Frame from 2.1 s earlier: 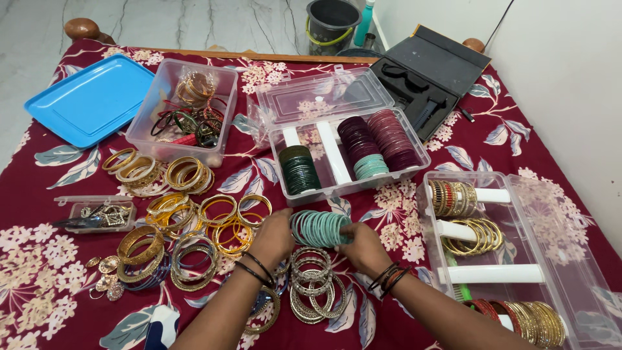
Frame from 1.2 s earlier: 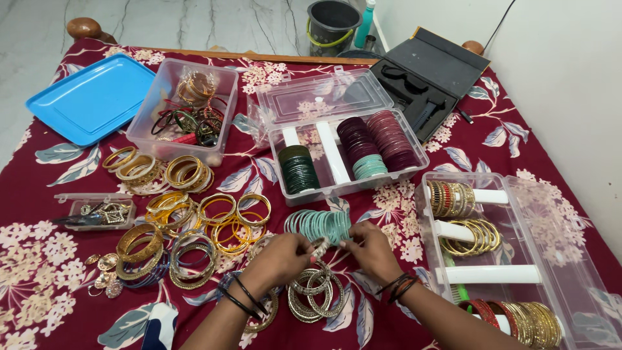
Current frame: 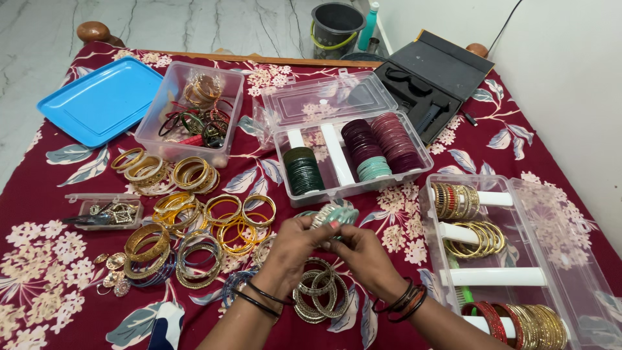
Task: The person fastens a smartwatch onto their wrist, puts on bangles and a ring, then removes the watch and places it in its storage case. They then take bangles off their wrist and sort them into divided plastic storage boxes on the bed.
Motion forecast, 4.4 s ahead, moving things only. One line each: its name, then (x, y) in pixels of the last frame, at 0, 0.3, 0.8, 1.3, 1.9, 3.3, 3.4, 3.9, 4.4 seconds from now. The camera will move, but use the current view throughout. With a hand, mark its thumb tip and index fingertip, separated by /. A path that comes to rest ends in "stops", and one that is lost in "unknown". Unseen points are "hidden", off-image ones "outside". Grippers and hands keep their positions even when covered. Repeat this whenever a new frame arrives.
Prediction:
mint green bangle stack: (333, 218) (321, 214) (298, 203) (316, 218) (298, 221) (315, 211) (308, 211) (332, 220) (342, 224)
wide silver studded bangle: (325, 216) (315, 213) (291, 204) (311, 216) (288, 219) (313, 207) (306, 207) (328, 219) (342, 221)
left hand: (337, 227)/(334, 231) (331, 219)/(333, 222) (308, 201)/(317, 210) (328, 222)/(335, 217) (309, 227)/(312, 226) (302, 213)/(299, 198) (305, 211)/(295, 194) (342, 246)/(343, 232) (350, 236)/(346, 243)
right hand: (328, 243)/(321, 238) (328, 235)/(319, 233) (322, 242)/(328, 201) (329, 251)/(328, 198) (332, 239)/(339, 207) (333, 216)/(334, 181) (324, 232)/(328, 180) (349, 218)/(341, 194) (353, 206)/(336, 194)

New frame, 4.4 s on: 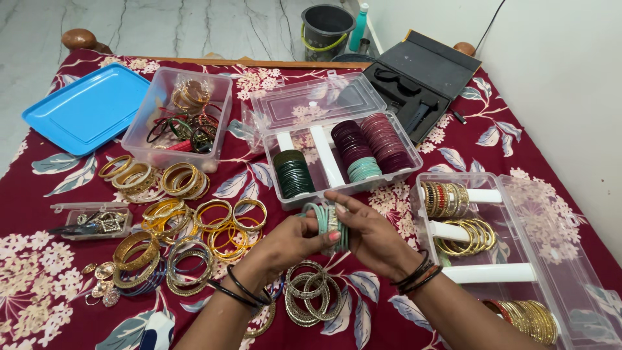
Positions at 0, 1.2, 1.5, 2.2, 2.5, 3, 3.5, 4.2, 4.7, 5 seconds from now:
mint green bangle stack: (331, 227) (347, 226) (349, 225) (350, 220) (360, 218) (363, 227) (354, 224) (357, 244) (349, 269) (358, 248)
small bunch of mint green bangles: hidden hidden hidden (318, 231) (322, 231) (319, 223) (296, 226) (321, 228) (319, 232) (315, 239)
wide silver studded bangle: (332, 223) (351, 231) (352, 230) (350, 220) (360, 218) (363, 227) (354, 224) (359, 239) (348, 261) (346, 235)
left hand: (339, 238)/(335, 245) (328, 235)/(323, 234) (330, 234)/(325, 233) (317, 221)/(317, 208) (313, 241)/(323, 237) (319, 228)/(318, 226) (337, 223)/(335, 221) (313, 244)/(314, 240) (334, 230)/(337, 226) (333, 212)/(349, 224)
right hand: (341, 208)/(325, 196) (347, 209)/(346, 196) (350, 208)/(348, 196) (369, 188)/(346, 188) (379, 188)/(356, 189) (382, 192)/(361, 199) (379, 194)/(355, 197) (354, 263)/(348, 232) (360, 294)/(329, 237) (361, 247)/(346, 217)

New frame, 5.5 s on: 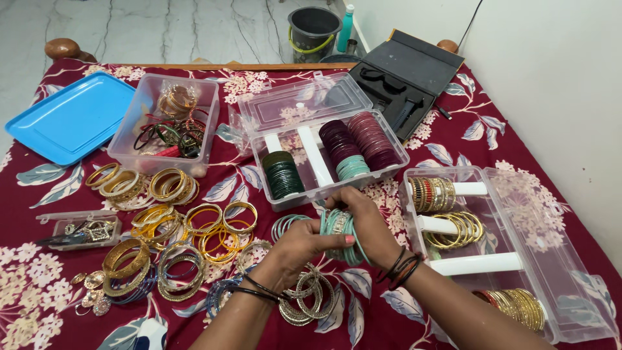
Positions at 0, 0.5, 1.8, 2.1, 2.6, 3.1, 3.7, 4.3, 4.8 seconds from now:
mint green bangle stack: (340, 234) (318, 237) (282, 227) (286, 235) (296, 234) (281, 236) (290, 235) (312, 253) (315, 240)
thin silver bangle: (315, 297) (315, 297) (310, 295) (313, 260) (312, 226) (297, 230) (305, 229) hidden hidden
thin silver bangle: hidden hidden (296, 295) (296, 295) (296, 295) (296, 295) (311, 283) (304, 235) (320, 220)
left hand: (347, 244)/(345, 241) (324, 240)/(324, 238) (290, 219)/(299, 221) (275, 209)/(296, 219) (279, 207)/(303, 219) (288, 216)/(302, 225) (264, 202)/(301, 213) (318, 289)/(304, 261) (306, 251)/(307, 217)
right hand: (340, 209)/(333, 206) (318, 230)/(314, 199) (320, 307)/(330, 291) (323, 272)/(328, 269) (320, 242)/(323, 238) (311, 257)/(316, 254) (323, 270)/(329, 273) (332, 234)/(326, 224) (341, 228)/(330, 216)

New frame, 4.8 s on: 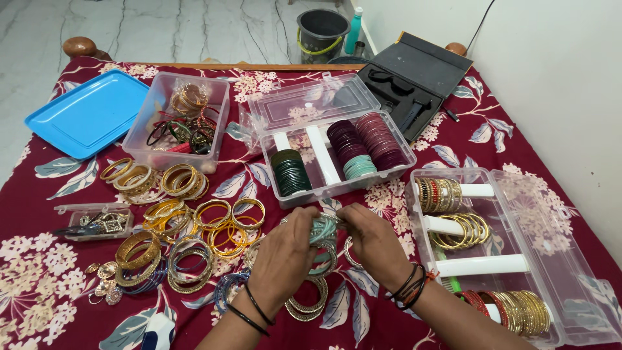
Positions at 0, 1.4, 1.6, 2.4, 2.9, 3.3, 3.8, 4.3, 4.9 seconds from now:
mint green bangle stack: (323, 235) (329, 223) (328, 221) (329, 216) (330, 218) (335, 222) (339, 223) stops
left hand: (314, 246)/(315, 213) (315, 211)/(320, 227) (305, 202)/(323, 224) (285, 182)/(323, 213) (287, 186)/(327, 213) (331, 236)/(336, 227) (335, 238)/(337, 240) (334, 232)/(334, 233) (333, 234)/(341, 233)
right hand: (348, 225)/(338, 213) (361, 206)/(342, 195) (363, 203)/(343, 192) (369, 191)/(340, 186) (369, 196)/(342, 186) (342, 213)/(349, 187) (344, 215)/(350, 195) (358, 209)/(360, 197) (356, 211)/(354, 199)

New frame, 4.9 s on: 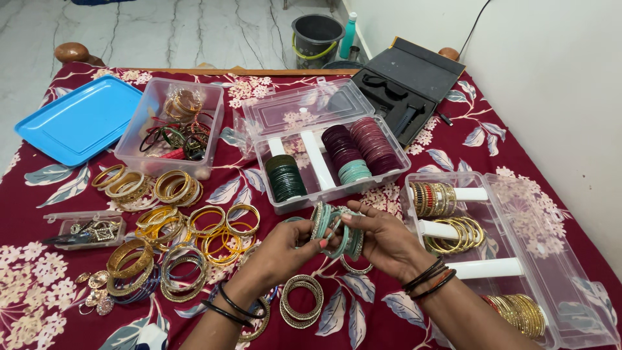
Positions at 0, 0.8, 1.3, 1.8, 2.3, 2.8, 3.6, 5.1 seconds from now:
mint green bangle stack: (337, 230) (369, 218) (368, 227) (343, 222) (338, 231) (328, 246) (305, 234) (358, 290)
left hand: (328, 241)/(336, 239) (315, 240)/(319, 243) (323, 233)/(322, 230) (337, 236)/(332, 223) (338, 242)/(339, 232) (300, 217)/(332, 240) (323, 242)/(322, 233) (344, 252)/(373, 280)
right hand: (351, 217)/(349, 204) (357, 233)/(359, 207) (377, 199)/(367, 204) (375, 197)/(350, 199) (369, 202)/(342, 204) (361, 208)/(331, 211) (323, 195)/(303, 193) (390, 247)/(368, 263)

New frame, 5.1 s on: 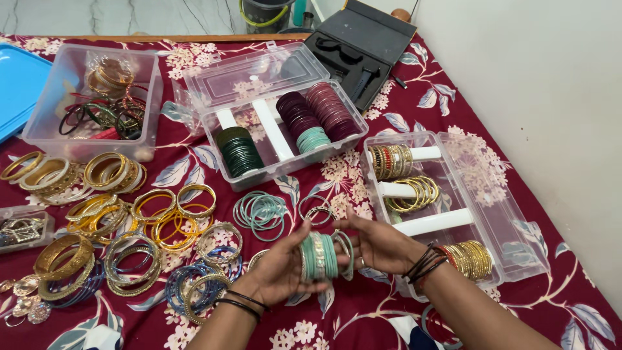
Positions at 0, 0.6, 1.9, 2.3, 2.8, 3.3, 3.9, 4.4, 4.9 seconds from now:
small bunch of mint green bangles: (259, 214) (259, 214) (259, 214) (264, 209) (255, 204) (277, 194) (280, 188) (295, 187) (287, 191)
wide silver studded bangle: (319, 219) (319, 219) (336, 200) (331, 201) (305, 196) (294, 192) (297, 192) (309, 186) (299, 198)
left hand: (305, 222)/(337, 245) (318, 278)/(320, 277) (315, 267)/(315, 246) (270, 233)/(273, 225) (265, 218)/(257, 208) (289, 207)/(291, 201) (288, 204)/(296, 191) (249, 229)/(249, 222) (278, 206)/(278, 204)
right hand: (351, 211)/(332, 230) (332, 257)/(318, 253) (347, 199)/(342, 201) (335, 202)/(333, 204) (309, 208)/(308, 206) (295, 214)/(296, 204) (288, 215)/(291, 196) (301, 211)/(304, 187) (310, 207)/(301, 190)

